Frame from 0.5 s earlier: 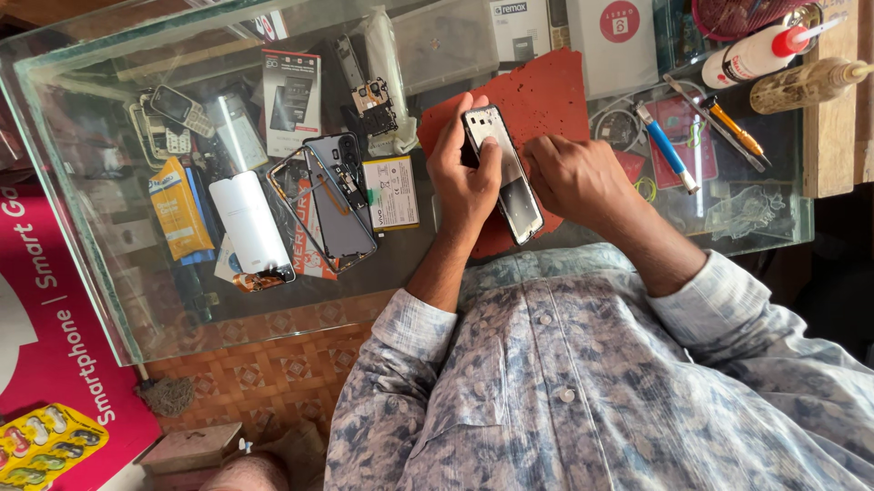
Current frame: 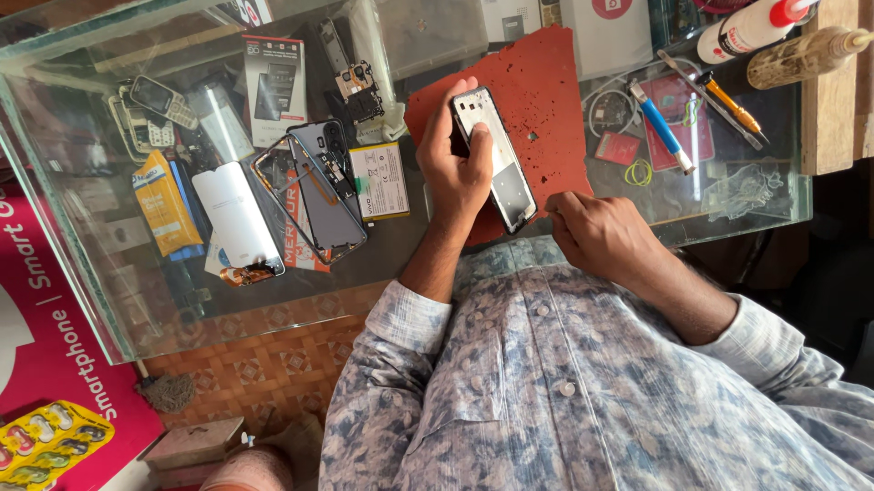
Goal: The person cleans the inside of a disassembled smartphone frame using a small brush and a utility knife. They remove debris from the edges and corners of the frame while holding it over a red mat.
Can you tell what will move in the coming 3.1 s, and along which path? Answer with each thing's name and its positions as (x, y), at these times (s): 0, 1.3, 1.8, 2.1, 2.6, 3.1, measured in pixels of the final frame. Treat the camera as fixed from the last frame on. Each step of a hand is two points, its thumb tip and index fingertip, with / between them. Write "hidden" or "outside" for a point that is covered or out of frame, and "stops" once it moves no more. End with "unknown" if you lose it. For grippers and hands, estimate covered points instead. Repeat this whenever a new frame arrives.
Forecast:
left hand: (476, 127)/(461, 84) (489, 116)/(484, 76) (489, 114)/(486, 75) (488, 115)/(480, 71) stops
right hand: (554, 220)/(557, 210) (525, 97)/(529, 89) (506, 97)/(515, 91) (505, 99)/(513, 92) (511, 104)/(522, 96) (545, 211)/(561, 211)

